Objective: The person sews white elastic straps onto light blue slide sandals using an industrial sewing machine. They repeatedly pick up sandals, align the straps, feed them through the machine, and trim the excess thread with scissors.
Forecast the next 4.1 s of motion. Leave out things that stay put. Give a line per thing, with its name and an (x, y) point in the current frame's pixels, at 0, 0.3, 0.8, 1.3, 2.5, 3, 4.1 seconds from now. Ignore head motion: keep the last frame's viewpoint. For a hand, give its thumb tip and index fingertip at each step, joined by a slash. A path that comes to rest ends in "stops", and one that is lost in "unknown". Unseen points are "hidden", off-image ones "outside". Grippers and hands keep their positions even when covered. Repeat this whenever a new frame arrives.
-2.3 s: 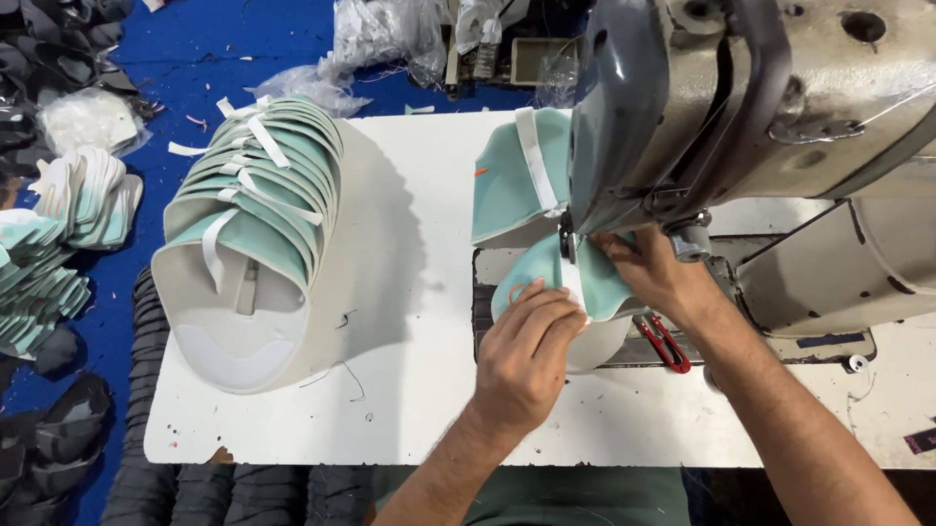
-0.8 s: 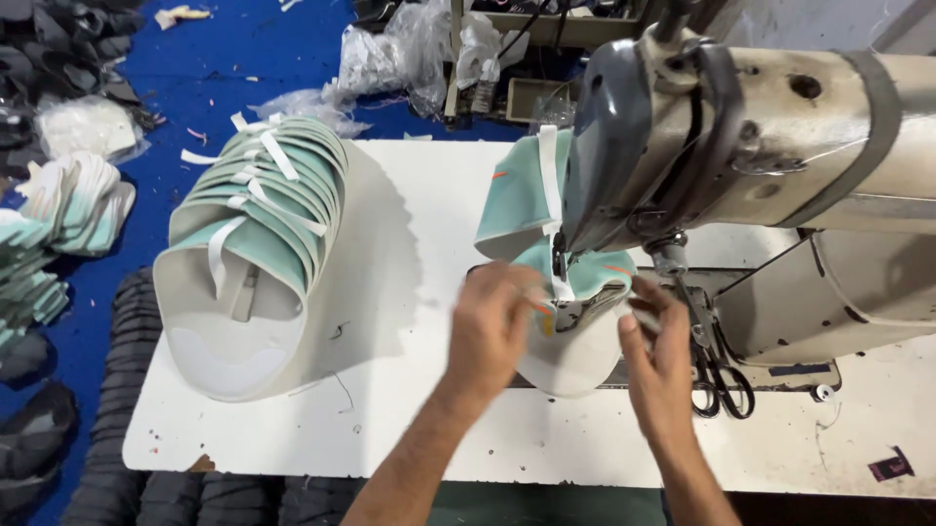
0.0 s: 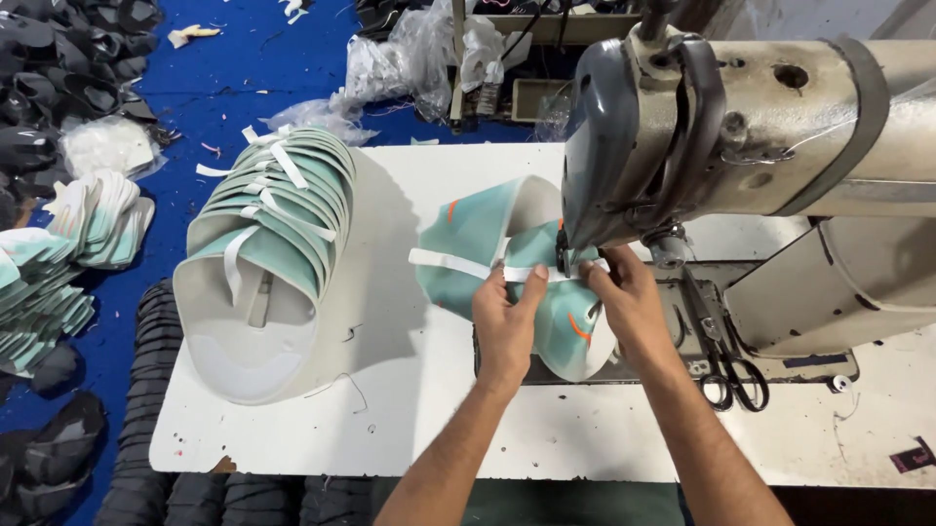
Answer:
mint shoe upper with white strap: (471, 245) (479, 240) (469, 251) (464, 271) (411, 119) hidden hidden
mint shoe upper with white strap: (567, 304) (568, 299) (561, 305) (559, 299) (559, 299) (572, 287) (574, 272)
red thread snips: hidden hidden hidden (645, 345) (638, 371) hidden hidden
left hand: (542, 269)/(542, 270) (540, 261)/(542, 270) (530, 278)/(534, 282) (428, 312)/(400, 292) (494, 279)/(490, 228) (543, 304)/(550, 300) (552, 294)/(555, 291)
right hand: (588, 267)/(585, 249) (590, 254)/(583, 253) (588, 264)/(578, 260) (650, 350)/(649, 346) (632, 386)/(641, 370) (600, 331)/(590, 300) (611, 331)/(588, 294)

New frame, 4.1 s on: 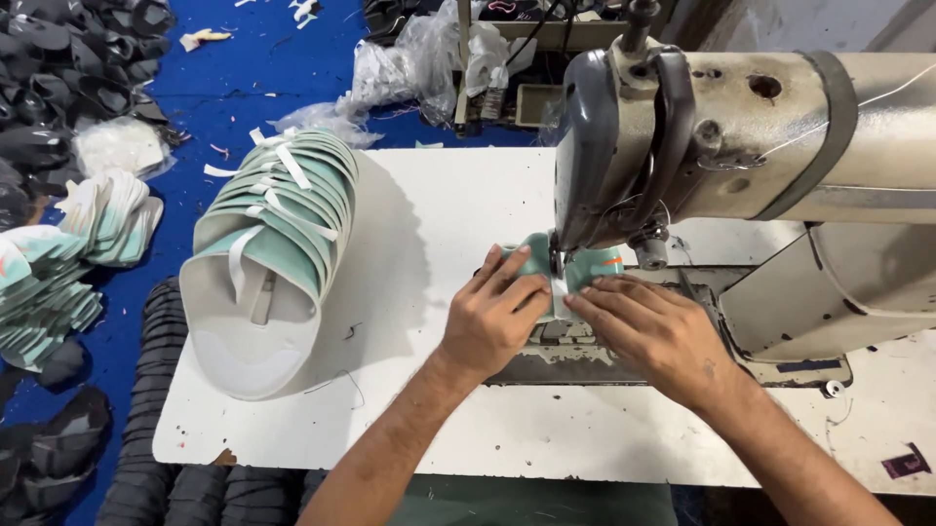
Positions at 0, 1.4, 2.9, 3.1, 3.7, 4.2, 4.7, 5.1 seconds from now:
mint shoe upper with white strap: (563, 275) (561, 246) (523, 241) stops
mint shoe upper with white strap: (252, 310) (252, 310) (263, 307) (261, 310) (479, 409) (455, 389) (462, 393) (461, 397)
left hand: (540, 295)/(543, 293) (533, 260)/(531, 266) (279, 282)/(252, 291) (299, 350)/(284, 341) (463, 498)/(483, 421) (462, 493)/(464, 481) (451, 465)/(450, 466) (452, 458)/(453, 460)

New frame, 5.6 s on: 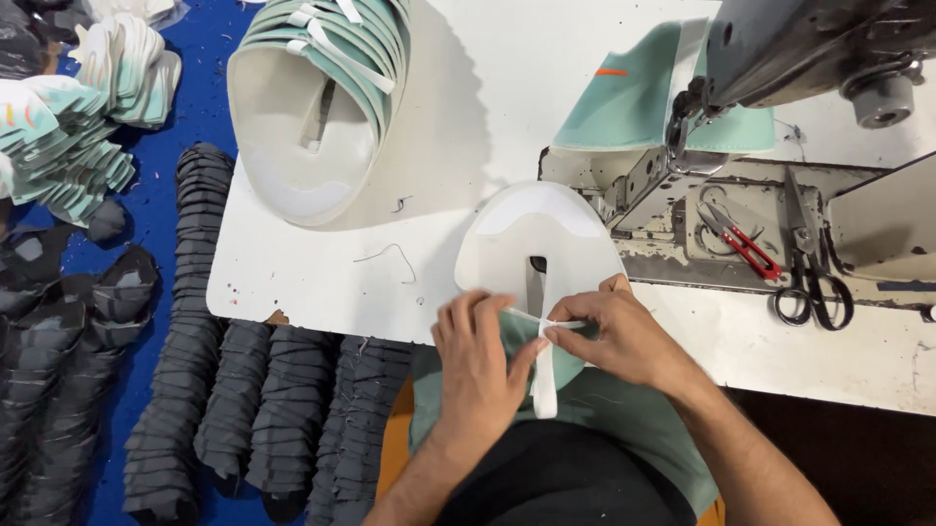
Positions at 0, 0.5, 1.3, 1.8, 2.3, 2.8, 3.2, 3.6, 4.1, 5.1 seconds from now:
mint shoe upper with white strap: (537, 285) (547, 285) (694, 206) (688, 195) (683, 196) (700, 204) (692, 190) (695, 192) (688, 172) (691, 173)
left hand: (543, 337)/(513, 312) (550, 349)/(535, 338) (702, 167)/(691, 173) (694, 149)/(688, 155) (686, 149)/(688, 136) (714, 204)/(747, 168) (712, 213)/(721, 204) (706, 211)/(716, 200) (696, 194)/(717, 185) (695, 167)/(712, 159)
right hand: (553, 336)/(554, 331) (563, 358)/(579, 330) (702, 196)/(778, 124) (700, 173)/(739, 105) (703, 165)/(738, 102) (727, 151)/(748, 110) (719, 149)/(738, 129) (722, 146)/(737, 114) (733, 129)/(734, 105) (729, 100)/(722, 90)

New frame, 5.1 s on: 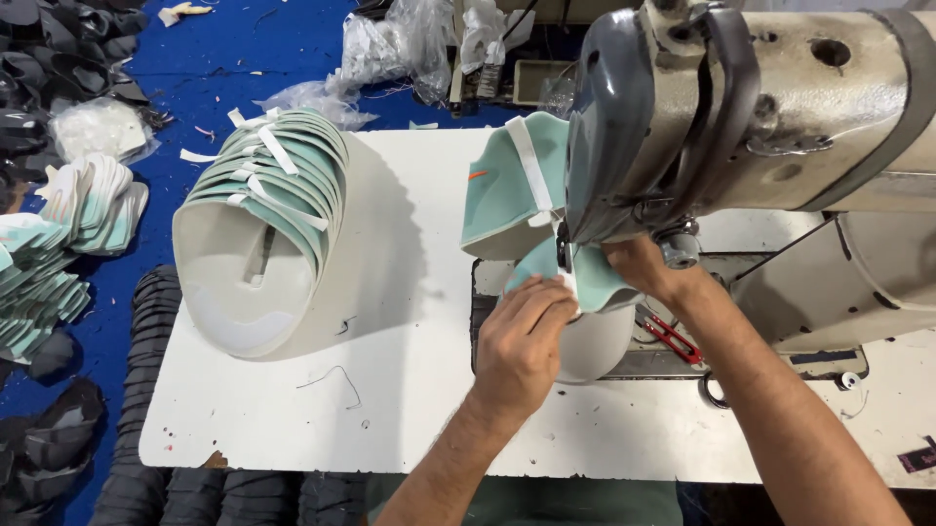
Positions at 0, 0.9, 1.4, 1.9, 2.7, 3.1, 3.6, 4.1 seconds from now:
mint shoe upper with white strap: (515, 187) (517, 186) (468, 246) (468, 245) (448, 262) (423, 250) (440, 164) (453, 163)
red thread snips: (668, 336) (668, 336) (668, 336) (668, 336) (543, 326) (503, 323) (535, 403) (535, 403)
left hand: (559, 308)/(569, 302) (527, 243)/(533, 257) (544, 268)/(545, 255) (533, 283)/(532, 273) (420, 304)/(419, 298) (385, 321)/(378, 306) (485, 328)/(470, 294) (499, 300)/(488, 261)
right hand: (605, 230)/(596, 223) (626, 287)/(626, 253) (595, 261)/(587, 253) (612, 266)/(602, 268) (569, 392)/(543, 409) (510, 338)/(505, 368) (862, 390)/(902, 378) (886, 348)/outside

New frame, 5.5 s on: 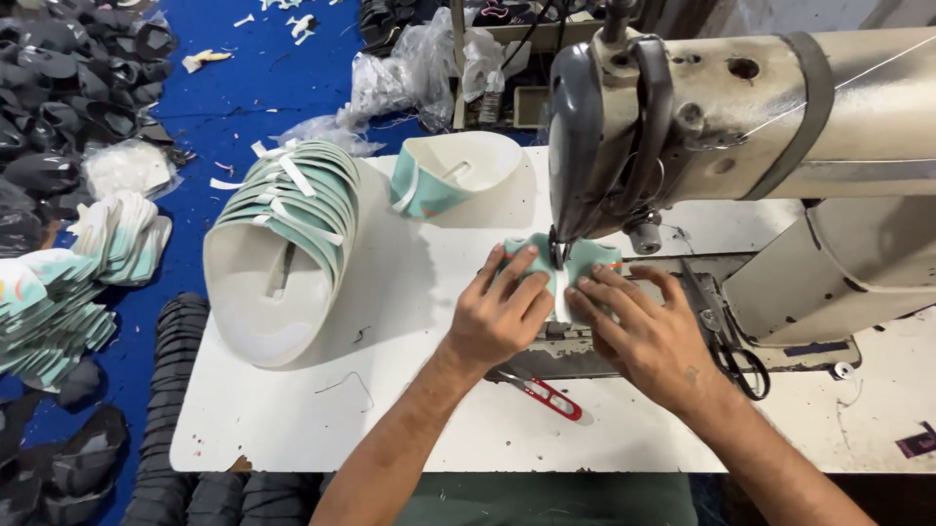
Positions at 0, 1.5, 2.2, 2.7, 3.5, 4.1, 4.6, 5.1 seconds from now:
mint shoe upper with white strap: (563, 273) (567, 244) (518, 240) stops
mint shoe upper with white strap: (271, 291) (271, 291) (271, 291) (261, 310) (452, 355) (443, 336) (441, 369) (458, 390)
red thread snips: (543, 393) (543, 393) (551, 404) (662, 351) (663, 333) stops
left hand: (540, 285)/(533, 294) (533, 248)/(533, 255) (328, 301)/(254, 300) (250, 370)/(210, 373) (492, 420)/(494, 387) (494, 451)/(503, 425) (467, 484)/(456, 477) (452, 468)/(442, 463)
right hand: (598, 330)/(573, 291) (833, 292)/(843, 284) (567, 418)/(557, 394) (645, 361)/(651, 356) (519, 418)/(539, 379) (510, 467)/(512, 455) (474, 417)/(464, 399) (475, 429)/(473, 410)

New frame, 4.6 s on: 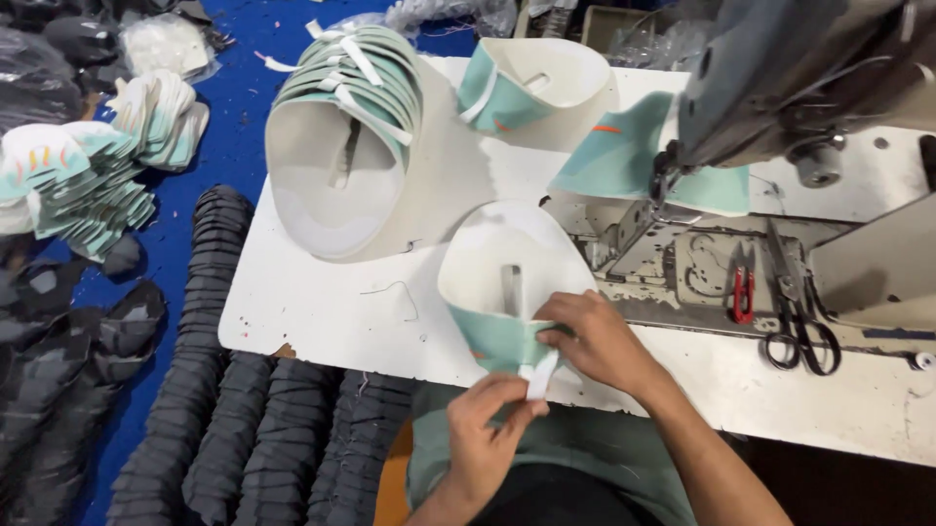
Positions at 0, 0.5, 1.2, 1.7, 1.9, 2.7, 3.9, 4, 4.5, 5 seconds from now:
mint shoe upper with white strap: (515, 289) (532, 310) (533, 318) (544, 324) (552, 326) (664, 244) (659, 235) (662, 234) (667, 232) (658, 229)
left hand: (542, 400)/(532, 392) (529, 382)/(519, 377) (535, 361)/(531, 362) (553, 377)/(535, 365) (563, 380)/(543, 370) (667, 209)/(664, 213) (650, 205)/(645, 203) (649, 214)/(641, 206) (676, 258)/(695, 208) (662, 252)/(680, 240)
right hand: (545, 340)/(537, 321) (551, 350)/(548, 332) (554, 363)/(550, 348) (560, 383)/(562, 360) (565, 414)/(585, 358) (667, 242)/(726, 179) (675, 215)/(714, 176) (690, 204)/(709, 175) (696, 206)/(717, 170) (693, 201)/(709, 174)

